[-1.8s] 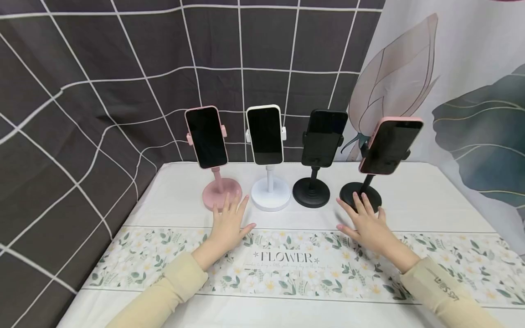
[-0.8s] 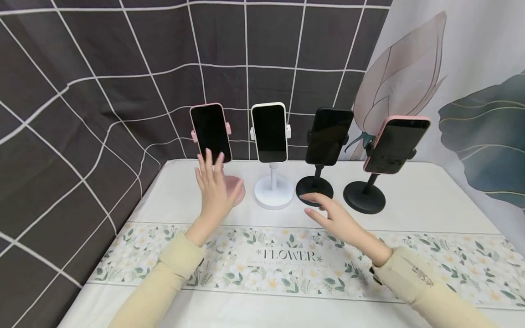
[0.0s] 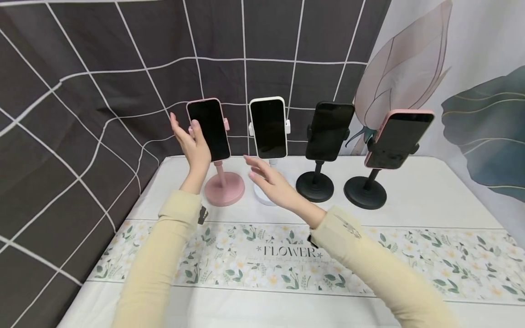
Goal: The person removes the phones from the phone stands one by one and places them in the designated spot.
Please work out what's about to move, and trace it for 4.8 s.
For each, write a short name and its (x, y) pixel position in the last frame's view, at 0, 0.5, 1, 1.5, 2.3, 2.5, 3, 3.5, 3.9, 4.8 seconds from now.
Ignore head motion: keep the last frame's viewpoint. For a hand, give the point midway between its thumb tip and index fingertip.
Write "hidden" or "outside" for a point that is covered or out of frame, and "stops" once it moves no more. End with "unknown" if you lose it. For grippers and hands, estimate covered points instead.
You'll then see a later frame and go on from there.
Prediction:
pink phone stand: (220, 169) (220, 169) (217, 168) (217, 169) (233, 191) (245, 195) (273, 211) (291, 213) (296, 215) (297, 216)
phone in pink case: (209, 130) (209, 130) (209, 130) (208, 132) (226, 144) (240, 148) (278, 165) (301, 170) (305, 173) (304, 174)
left hand: (184, 116) (190, 112) (188, 123) (193, 127) unknown
right hand: (250, 167) (232, 128) (227, 120) (227, 124) (255, 137) (270, 140) (303, 159) (326, 165) (331, 169) (295, 143)

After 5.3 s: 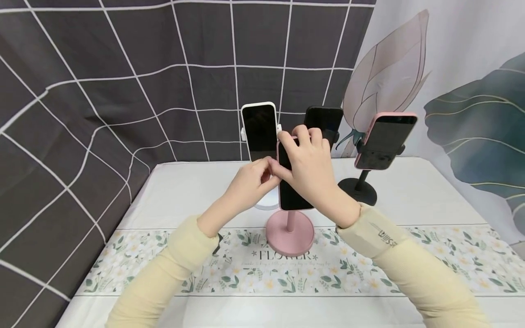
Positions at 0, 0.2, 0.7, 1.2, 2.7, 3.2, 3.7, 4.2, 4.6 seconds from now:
pink phone stand: (291, 216) (292, 216) (289, 217) (287, 220) (285, 204) (288, 199) stops
phone in pink case: (296, 176) (298, 176) (296, 177) (297, 182) (298, 186) (305, 186) (316, 187) (339, 195) (361, 217)
left hand: (278, 175) (279, 176) (274, 178) (274, 178) (271, 181) (295, 155) (302, 159) stops
right hand: (279, 147) (283, 147) (281, 152) (283, 156) (287, 161) (293, 161) (307, 160) (331, 169) (348, 191)

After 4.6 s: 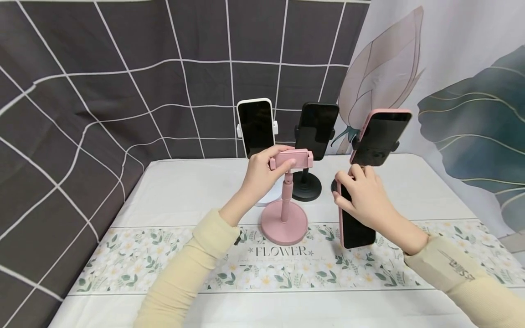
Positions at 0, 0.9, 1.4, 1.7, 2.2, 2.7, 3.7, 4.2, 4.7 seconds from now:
pink phone stand: (287, 194) (287, 194) (286, 193) (287, 193) (286, 193) (286, 192) (281, 195) (235, 180) (214, 166)
phone in pink case: (356, 213) (372, 247) (371, 246) (371, 246) (370, 246) (370, 246) (373, 258) stops
left hand: (297, 155) (298, 155) (297, 156) (297, 156) (296, 155) (297, 155) (285, 156) (239, 136) (203, 128)
right hand: (343, 188) (350, 217) (351, 219) (350, 221) (350, 221) (350, 223) (340, 217) (340, 220) (341, 223)

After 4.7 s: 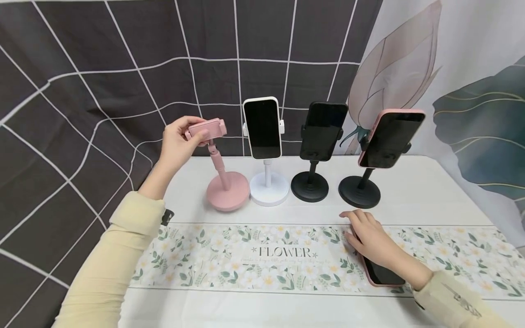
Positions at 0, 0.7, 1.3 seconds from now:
pink phone stand: (219, 165) (208, 163) (208, 162)
right hand: (347, 226) (345, 228) (335, 223)

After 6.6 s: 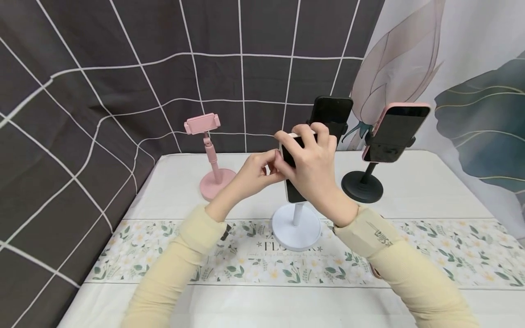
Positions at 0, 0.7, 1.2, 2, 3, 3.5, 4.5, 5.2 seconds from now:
phone in white case: (299, 169) (301, 168) (302, 169) (302, 169) (298, 173) (300, 173) (301, 176) (302, 179)
right hand: (282, 142) (283, 139) (284, 141) (284, 142) (284, 152) (284, 153) (286, 154) (290, 153)

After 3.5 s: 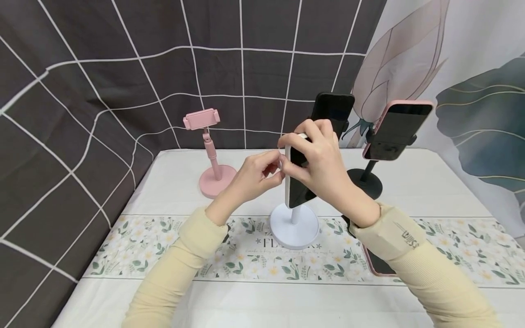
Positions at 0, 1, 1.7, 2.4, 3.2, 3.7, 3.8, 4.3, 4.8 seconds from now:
white phone stand: (295, 212) (295, 214) (296, 215) (299, 196) stops
phone in white case: (300, 171) (302, 174) (303, 177) (346, 187) (406, 199) (420, 217) (421, 219) (421, 231) (420, 231)
left hand: (282, 171) (285, 169) (289, 169) (297, 169) (297, 174) stops
right hand: (284, 150) (286, 152) (291, 151) (347, 155) (399, 172) (399, 190) (399, 191) (398, 204) (400, 202)

